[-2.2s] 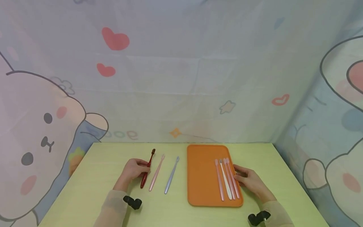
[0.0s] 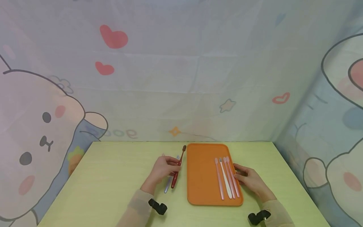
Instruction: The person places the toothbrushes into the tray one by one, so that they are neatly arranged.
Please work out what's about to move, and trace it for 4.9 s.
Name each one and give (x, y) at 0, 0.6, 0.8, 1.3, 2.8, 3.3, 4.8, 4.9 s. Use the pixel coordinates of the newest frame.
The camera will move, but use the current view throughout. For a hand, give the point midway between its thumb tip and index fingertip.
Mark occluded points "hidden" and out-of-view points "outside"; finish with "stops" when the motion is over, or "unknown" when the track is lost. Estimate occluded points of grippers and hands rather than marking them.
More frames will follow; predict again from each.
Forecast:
red toothbrush: (179, 166) (186, 169) (188, 169) (194, 170) (210, 176) (214, 177) stops
left hand: (179, 162) (186, 164) (188, 164) (194, 165) (208, 170) (212, 171) stops

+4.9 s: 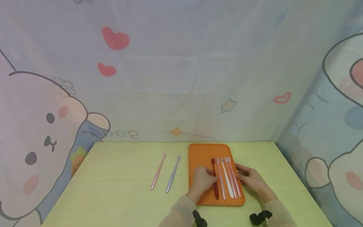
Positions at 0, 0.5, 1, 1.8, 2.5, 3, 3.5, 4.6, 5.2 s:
left hand: (213, 172) (206, 167) (190, 161) (164, 160) (159, 164) (159, 167) stops

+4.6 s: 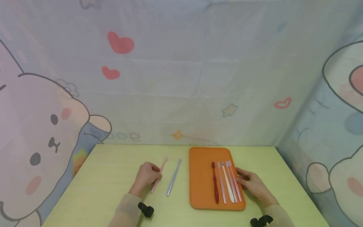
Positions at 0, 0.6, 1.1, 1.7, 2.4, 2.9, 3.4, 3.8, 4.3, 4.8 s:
pink toothbrush: (159, 175) (159, 175) (159, 175) (159, 175) (159, 174) (160, 173) (162, 173) (165, 174) (170, 174) (177, 174)
left hand: (161, 170) (160, 171) (160, 171) (160, 170) (160, 169) (161, 169) (163, 168) (166, 168) (170, 169) (177, 169)

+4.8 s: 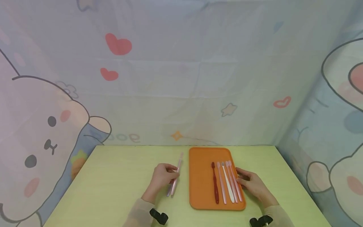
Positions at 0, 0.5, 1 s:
pink toothbrush: (177, 174) (185, 175) (196, 178)
left hand: (177, 169) (184, 168) (195, 173)

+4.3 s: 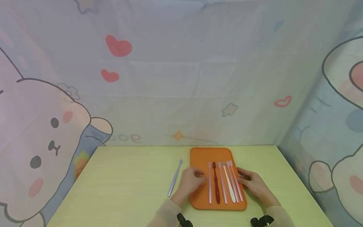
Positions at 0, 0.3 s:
left hand: (203, 173) (195, 170)

